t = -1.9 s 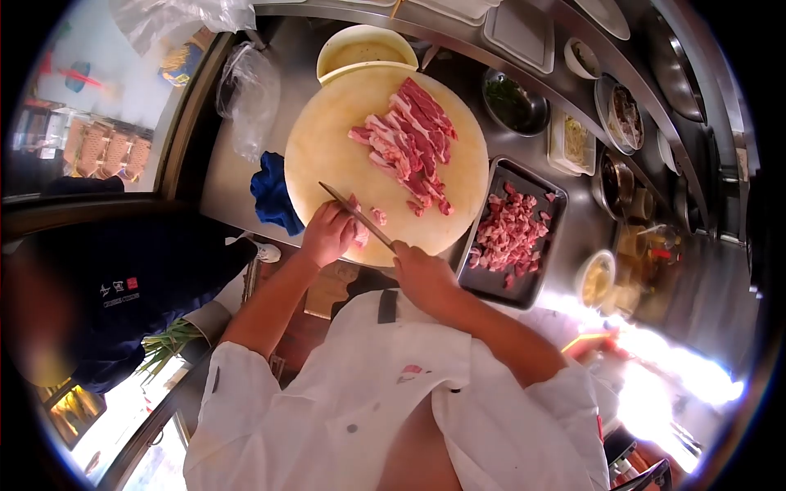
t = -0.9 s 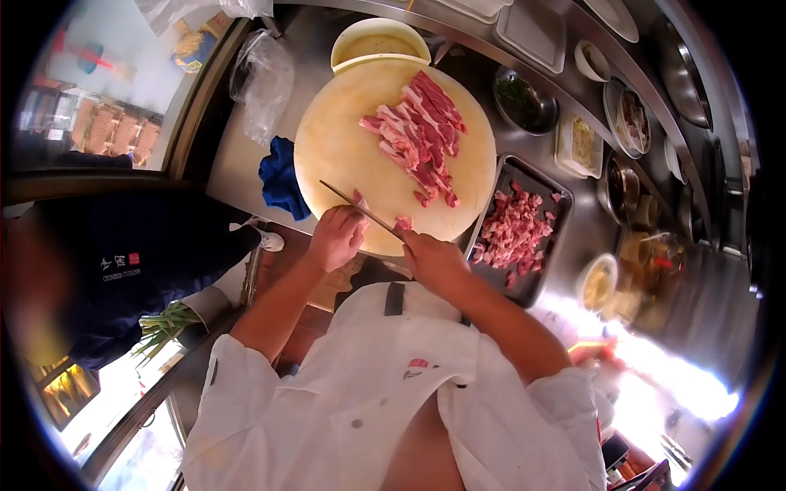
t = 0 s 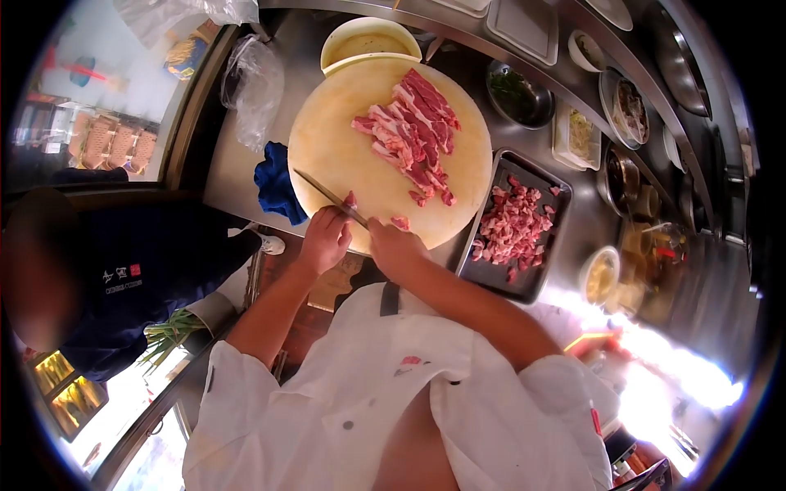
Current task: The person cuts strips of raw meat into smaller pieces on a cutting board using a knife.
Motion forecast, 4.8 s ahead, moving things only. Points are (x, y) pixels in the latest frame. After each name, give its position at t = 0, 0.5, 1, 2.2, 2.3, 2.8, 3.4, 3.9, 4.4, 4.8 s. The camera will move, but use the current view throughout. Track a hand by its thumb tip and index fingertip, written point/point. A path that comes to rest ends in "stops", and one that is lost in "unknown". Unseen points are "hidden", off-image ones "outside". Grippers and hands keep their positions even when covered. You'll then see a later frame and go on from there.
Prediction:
dark steel cleaver: (339, 203) (369, 175) (355, 228) (314, 208) (332, 207) (453, 209) (550, 245) (587, 268) (574, 263) (506, 245)
thin fatty meat strip: (367, 126) (367, 126) (367, 126) (367, 126) (367, 126) (367, 126) (367, 126) (367, 126) (367, 126) (383, 132)
handful of red meat chunks: hidden hidden hidden (362, 204) (362, 204) (352, 202) (426, 229) hidden hidden hidden
left hand: (346, 227)/(350, 216) (350, 211)/(342, 203) (343, 231)/(350, 215) (342, 241)/(344, 230) (343, 239)/(341, 231) (352, 204)/(325, 176) (421, 230)/(421, 217) (460, 221)/(459, 215) (375, 165)/(374, 155) (389, 145)/(383, 136)
right hand: (374, 242)/(375, 226) (398, 216)/(401, 209) (397, 260)/(397, 247) (355, 238)/(356, 230) (364, 233)/(363, 222) (473, 257)/(475, 243) (549, 283)/(550, 276) (580, 301)/(579, 299) (570, 299)/(568, 297) (513, 290)/(515, 286)

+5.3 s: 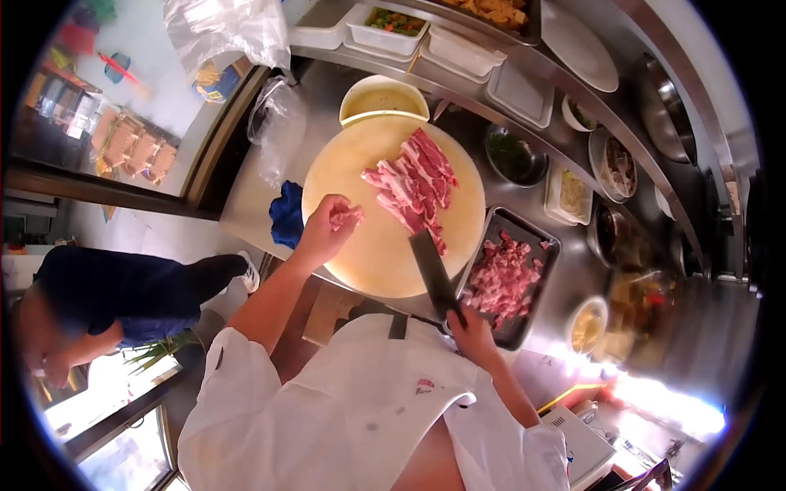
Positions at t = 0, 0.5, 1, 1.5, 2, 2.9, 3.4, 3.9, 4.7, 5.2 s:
dark steel cleaver: (435, 277) (427, 255) (411, 244) (385, 242) (369, 221) (350, 217) (377, 242) (360, 236) (340, 237) (379, 252)
thin fatty meat strip: (348, 216) (360, 243) (361, 234) (365, 234) (365, 237) (359, 241) (358, 248) (357, 249) (349, 251) (349, 260)
left hand: (357, 217)/(349, 214) (343, 268)/(349, 253) (360, 238)/(359, 226) (367, 238)/(373, 228) (366, 240)/(369, 234) (364, 244)/(366, 237) (358, 250)/(363, 238) (358, 251)/(360, 243) (355, 257)/(359, 249) (350, 265)/(353, 255)
right hand: (451, 313)/(454, 314) (441, 288)/(449, 289) (430, 279)/(435, 274) (411, 277)/(418, 273) (399, 252)/(403, 251) (380, 250)/(384, 246) (409, 277)/(413, 273) (391, 270)/(394, 265) (375, 267)/(380, 264) (408, 284)/(413, 283)

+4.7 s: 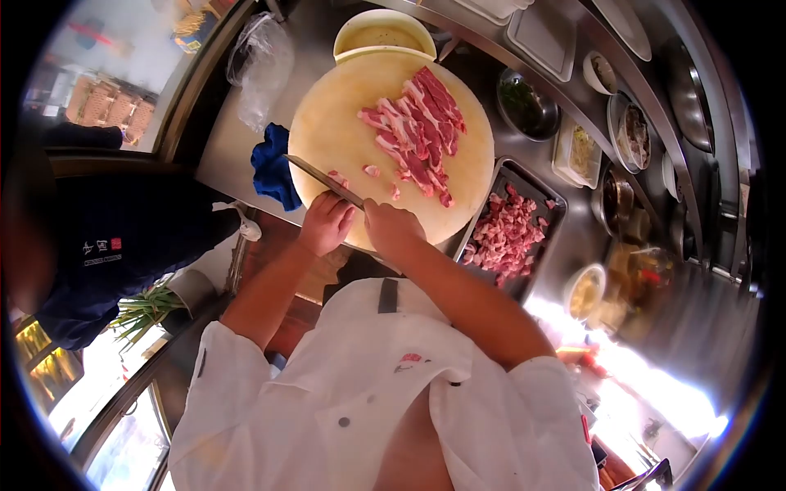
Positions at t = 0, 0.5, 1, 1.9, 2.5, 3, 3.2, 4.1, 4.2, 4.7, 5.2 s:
dark steel cleaver: (333, 185) (379, 203) (353, 211) (457, 207) (545, 260) (558, 282) (542, 275) (459, 227) (447, 223) (441, 221) (442, 218)
thick red marbled meat strip: hidden hidden hidden hidden hidden (394, 147) (394, 147) (347, 186) (361, 186) (368, 180) (365, 179)
handful of fatty meat chunks: hidden (370, 187) (370, 187) (387, 189) (465, 244) hidden hidden hidden hidden hidden hidden
left hand: (350, 208)/(355, 199) (344, 217)/(349, 206) (345, 216)/(348, 208) (389, 192)/(378, 163) (435, 236)/(444, 225) (436, 194)/(435, 188) (382, 149)/(357, 138) (392, 199)/(390, 178) (381, 219)/(389, 199) (370, 189)/(368, 169) (382, 160)/(379, 157)
right hand: (373, 220)/(378, 216) (412, 240)/(417, 238) (386, 253)/(391, 251) (466, 251)/(472, 242) (537, 297)/(535, 298) (548, 314)/(545, 316) (534, 309)/(529, 310) (462, 274)/(465, 272) (455, 270)/(460, 271) (455, 262)/(462, 266) (454, 255)/(459, 257)

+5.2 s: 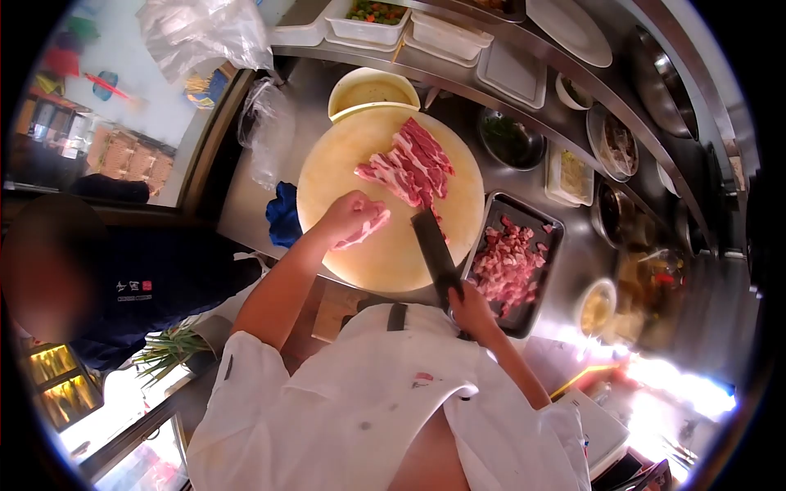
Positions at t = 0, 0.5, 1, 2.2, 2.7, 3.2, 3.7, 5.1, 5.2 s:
dark steel cleaver: (437, 257) (438, 256) (432, 255) (404, 262) (405, 266) (406, 264) (419, 282) (391, 254) (387, 251)
thick red marbled meat strip: (365, 227) (331, 197) (366, 217) stops
left hand: (377, 210)/(375, 207) (337, 198)/(337, 196) (367, 266)/(373, 252) (372, 243)/(365, 237) (372, 246)/(372, 236) (379, 251)/(375, 241) (373, 253)/(376, 241) (366, 255)/(365, 254) (364, 256)/(364, 255)
right hand: (451, 289)/(457, 291) (452, 289)/(456, 289) (450, 293)/(456, 294) (427, 297)/(433, 294) (425, 300)/(431, 297) (428, 297)/(436, 297) (443, 315)/(450, 314) (411, 291)/(418, 288) (407, 289)/(414, 284)

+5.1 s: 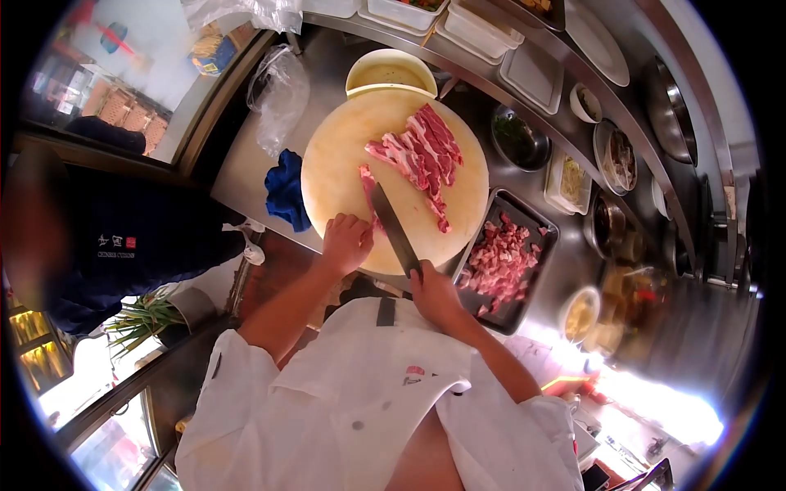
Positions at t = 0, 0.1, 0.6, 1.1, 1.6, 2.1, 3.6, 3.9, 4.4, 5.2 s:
dark steel cleaver: (397, 233) (391, 230) (380, 222) (355, 193) (388, 245) (457, 273) (391, 208) (394, 183) (405, 223) (414, 222)
thick red marbled meat strip: (370, 196) (369, 196) (375, 194) (371, 199) (371, 199) (370, 208) (372, 227) stops
left hand: (369, 233)/(367, 232) (367, 234)/(366, 232) (366, 236)/(363, 237) (354, 235)/(347, 235) (486, 283)/(505, 271) (365, 203)/(382, 197) (384, 220)/(390, 212) (379, 223)/(384, 215) (379, 223)/(385, 215) (372, 227)/(376, 218)
right hand: (413, 273)/(420, 271) (408, 271)/(415, 268) (397, 262)/(403, 257) (373, 229)/(379, 227) (413, 291)/(412, 283) (473, 314)/(474, 312) (419, 250)/(421, 244) (419, 220)/(422, 221) (436, 269)/(439, 263) (434, 256)/(438, 256)

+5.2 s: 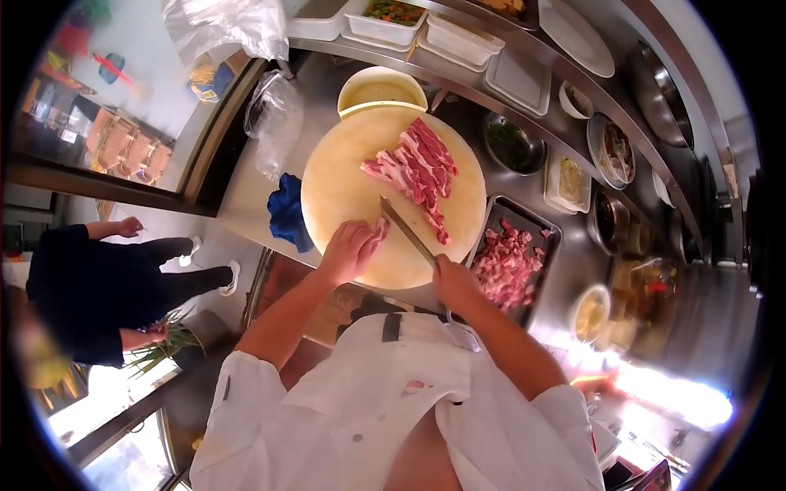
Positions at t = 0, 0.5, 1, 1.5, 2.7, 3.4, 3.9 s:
dark steel cleaver: (413, 236) (393, 241) (394, 221) (383, 238) (366, 209) (336, 214) (403, 255)
left hand: (371, 243)/(373, 234) (376, 241)/(379, 232) (371, 244)/(376, 236) (374, 244)/(380, 235) (366, 254)/(371, 246) (366, 256)/(369, 247) (365, 265)/(355, 254)
right hand: (434, 268)/(438, 267) (429, 286)/(431, 274) (420, 251)/(425, 249) (418, 277)/(419, 269) (396, 242)/(399, 240) (373, 252)/(375, 247) (429, 286)/(434, 285)

